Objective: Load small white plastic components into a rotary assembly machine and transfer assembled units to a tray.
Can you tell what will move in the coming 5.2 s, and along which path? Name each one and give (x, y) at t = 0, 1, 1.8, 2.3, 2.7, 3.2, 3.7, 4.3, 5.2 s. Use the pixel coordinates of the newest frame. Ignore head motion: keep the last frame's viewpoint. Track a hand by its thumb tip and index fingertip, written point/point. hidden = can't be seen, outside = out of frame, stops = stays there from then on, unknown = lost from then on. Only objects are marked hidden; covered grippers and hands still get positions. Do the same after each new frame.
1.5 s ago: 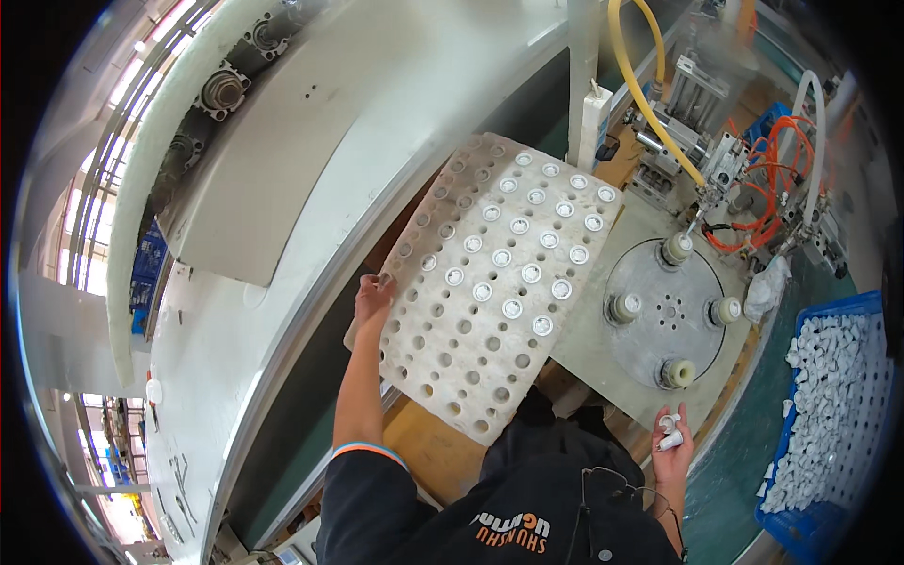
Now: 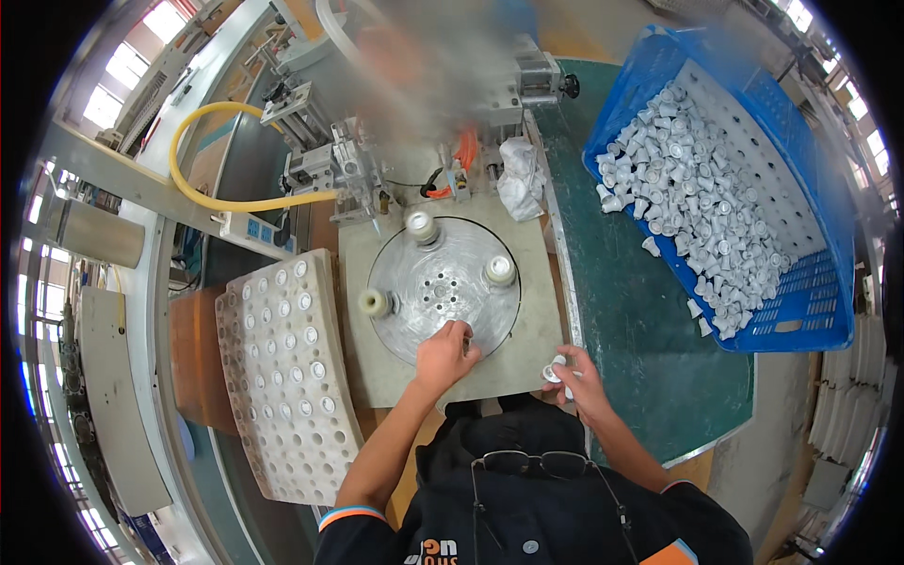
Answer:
small white plastic component: (499, 268) (288, 446) (289, 440) hidden hidden hidden hidden hidden hidden
small white plastic component: (420, 223) (420, 223) (420, 223) (456, 320) (416, 387) (426, 393) (427, 400) (451, 391) (397, 405)
small white plastic component: (552, 371) (460, 344) (380, 331) stops
small white plastic component: (569, 390) hidden (522, 366) (484, 324) (471, 242) stops
small white plastic component: hidden hidden hidden hidden (651, 245) (593, 266) (375, 251) stops
small white plastic component: hidden hidden hidden hidden hidden hidden hidden (674, 313) (428, 237)
left hand: (476, 346)/(466, 330) (302, 442)/(285, 442) (306, 440)/(289, 429) (489, 333)/(479, 313) (424, 389)/(416, 382) (437, 392)/(431, 385) (428, 393)/(427, 388) (454, 389)/(451, 386) (424, 390)/(423, 384)
right hand: (556, 368)/(555, 351) (504, 316)/(509, 293) (532, 348)/(527, 346) (503, 320)/(500, 302) (486, 344)/(480, 321) (591, 278)/(594, 273) (527, 339)/(528, 315) (666, 317)/(677, 307) (498, 352)/(488, 327)

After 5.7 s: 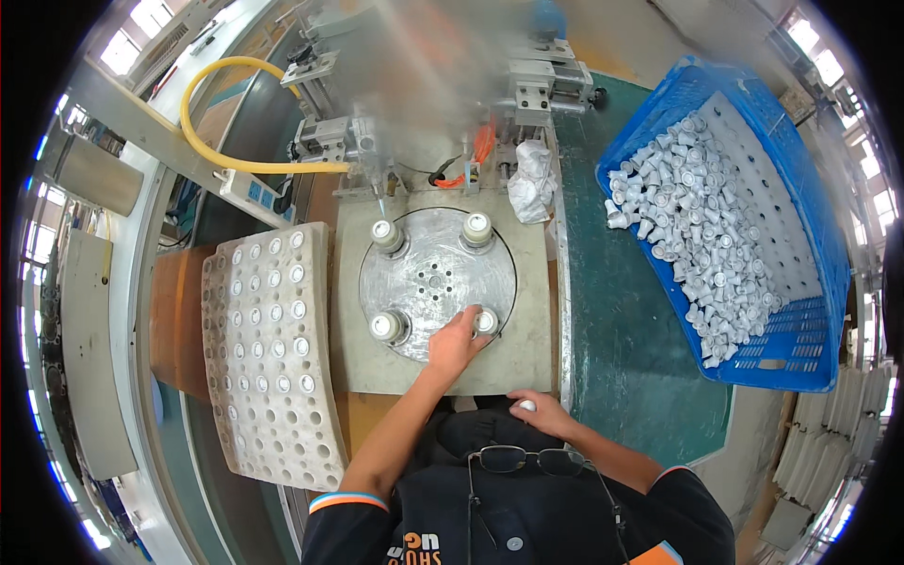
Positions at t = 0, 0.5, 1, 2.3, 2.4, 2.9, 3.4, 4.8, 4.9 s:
small white plastic component: (484, 321) (434, 347) (254, 414) hidden hidden hidden hidden hidden hidden
small white plastic component: (477, 225) (477, 225) (477, 225) (491, 328) (482, 328) hidden hidden hidden hidden
small white plastic component: (383, 230) (383, 230) (383, 230) (383, 230) (383, 230) (483, 323) (262, 424) hidden hidden
small white plastic component: (383, 326) (383, 326) (383, 326) (383, 326) (383, 326) (383, 326) (383, 326) (429, 332) (430, 335)
small white plastic component: (527, 405) (452, 334) (412, 363) (413, 286) stops
small white plastic component: hidden hidden hidden (670, 251) (663, 261) (650, 272) (638, 273) (482, 324) (482, 323)
left hand: (489, 338)/(478, 312) (451, 353)/(430, 334) (261, 412)/(247, 411) (490, 336)/(483, 320) (490, 331)/(480, 314) (495, 331)/(480, 313) (274, 417)/(260, 420) (442, 335)/(435, 321) (440, 335)/(433, 325)
right hand: (514, 411)/(511, 397) (492, 314)/(481, 300) (465, 350)/(464, 318) (651, 260)/(668, 244) (648, 268)/(663, 252) (653, 267)/(654, 254) (650, 264)/(654, 263) (481, 324)/(484, 309) (485, 321)/(487, 302)

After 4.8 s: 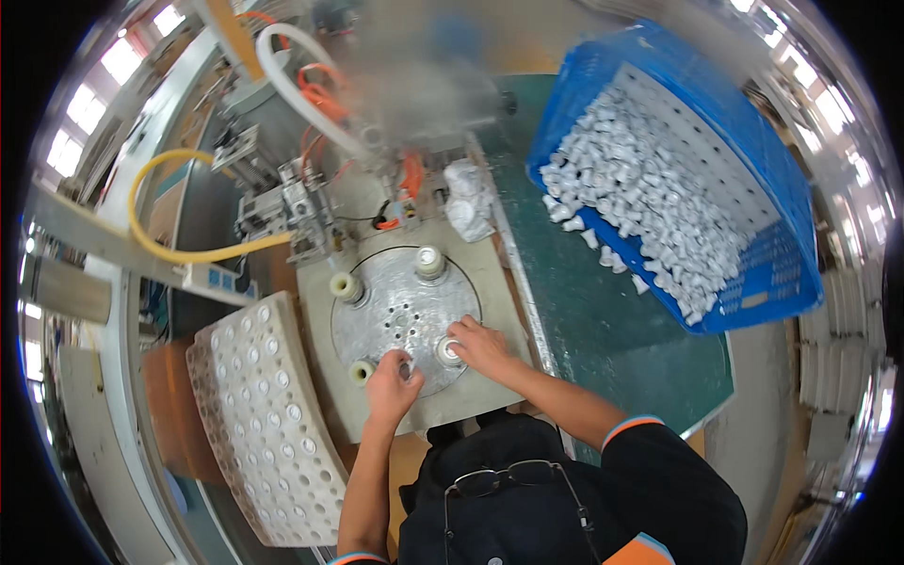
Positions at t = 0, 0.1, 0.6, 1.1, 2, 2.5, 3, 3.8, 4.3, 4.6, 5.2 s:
small white plastic component: (428, 258) (428, 258) (458, 338) (382, 416) (308, 502) hidden hidden hidden hidden hidden hidden
small white plastic component: (451, 349) (450, 347) (341, 285) (341, 285) (341, 285) (341, 285) (341, 285) (341, 285) (341, 285) (457, 336) (413, 372)
small white plastic component: hidden hidden (497, 327) (441, 355) (356, 367) stops
small white plastic component: hidden hidden hidden hidden (609, 260) (510, 332) (343, 272) stops
small white plastic component: hidden hidden hidden hidden hidden hidden (410, 406) (403, 360) (358, 359) stops
small white plastic component: hidden hidden hidden hidden hidden hidden hidden hidden (583, 225) (584, 235) (450, 350)
left hand: (418, 369)/(407, 358) (416, 370)/(407, 361) (463, 348)/(446, 329) (387, 422)/(363, 414) (323, 505)/(293, 496) (367, 475)/(355, 462) (373, 471)/(367, 462) (378, 445)/(376, 436) (439, 385)/(434, 381) (465, 349)/(452, 330) (424, 373)/(414, 364)
right hand: (453, 348)/(453, 333) (457, 344)/(454, 326) (498, 313)/(489, 306) (461, 356)/(444, 332) (606, 267)/(614, 250) (542, 306)/(537, 301) (468, 353)/(469, 342) (431, 365)/(416, 348) (579, 222)/(590, 215) (578, 230)/(584, 232) (464, 359)/(460, 351)

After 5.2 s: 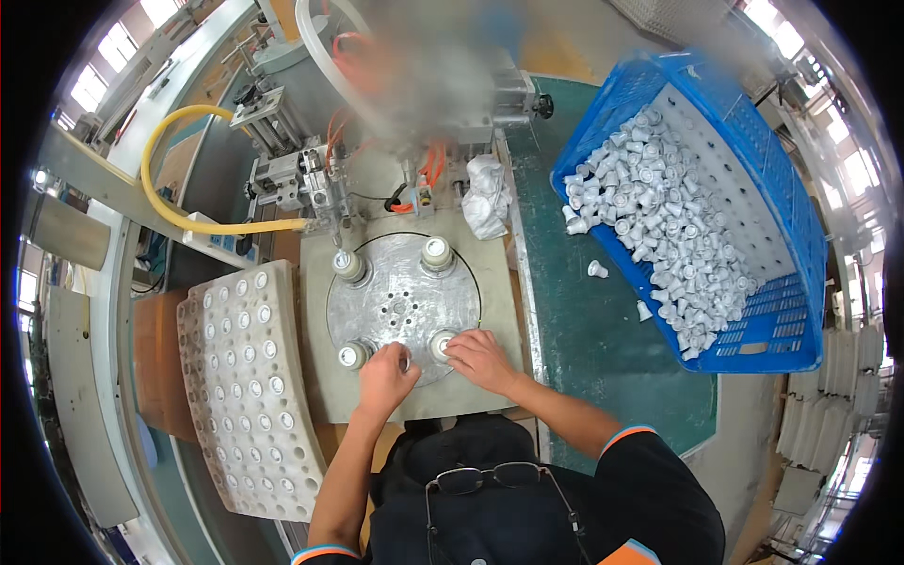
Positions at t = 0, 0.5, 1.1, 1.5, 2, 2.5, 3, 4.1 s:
small white plastic component: (436, 250) (436, 250) (447, 347) (258, 460) hidden hidden hidden hidden
small white plastic component: (345, 261) (345, 261) (345, 261) (345, 261) (345, 261) (345, 261) (425, 362) hidden
small white plastic component: (350, 356) (350, 356) (350, 356) (350, 356) (350, 356) (350, 356) (350, 356) (256, 511)
small white plastic component: (444, 345) (356, 267) (356, 267) (356, 267) (356, 267) (356, 267) (356, 267) (448, 242)
small white plastic component: (597, 270) (590, 283) (462, 334) (433, 355) (348, 373) stops
left hand: (414, 365)/(406, 355) (447, 352)/(440, 336) (459, 355)/(447, 336) (285, 448)/(275, 446) (238, 487)/(235, 498) (246, 483)/(232, 481) (460, 358)/(451, 333) (332, 463)/(309, 459)
right hand: (457, 357)/(455, 349) (589, 283)/(589, 271) (485, 313)/(483, 313) (472, 327)/(467, 312) (455, 358)/(451, 341) (486, 380)/(480, 371) (510, 341)/(502, 334) (450, 247)/(454, 231)

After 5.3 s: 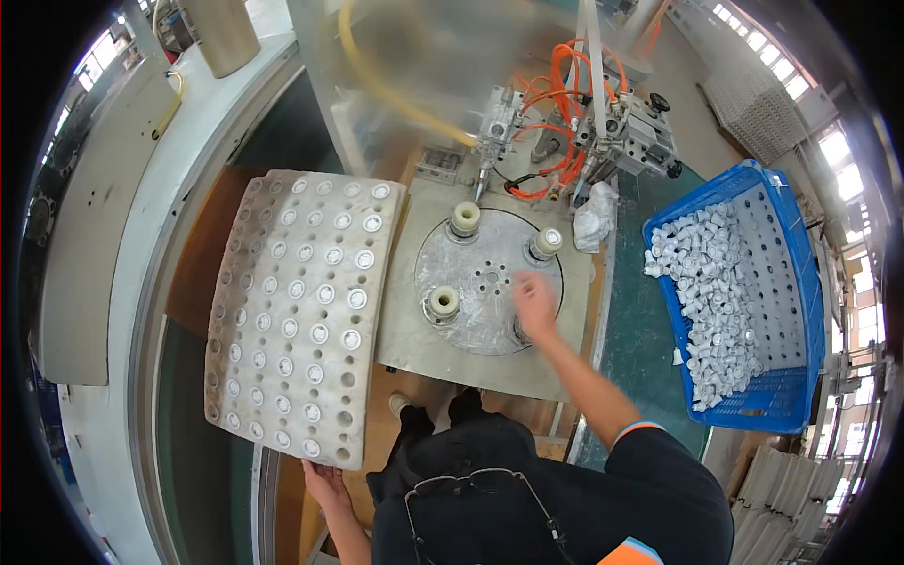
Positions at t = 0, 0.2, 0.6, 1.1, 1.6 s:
small white plastic component: (549, 240) (559, 236) (477, 292) (336, 441) hidden
right hand: (511, 291)/(512, 278) (557, 244)/(566, 225) (482, 302)/(482, 283) (357, 446)/(342, 440) (648, 276)/(655, 271)

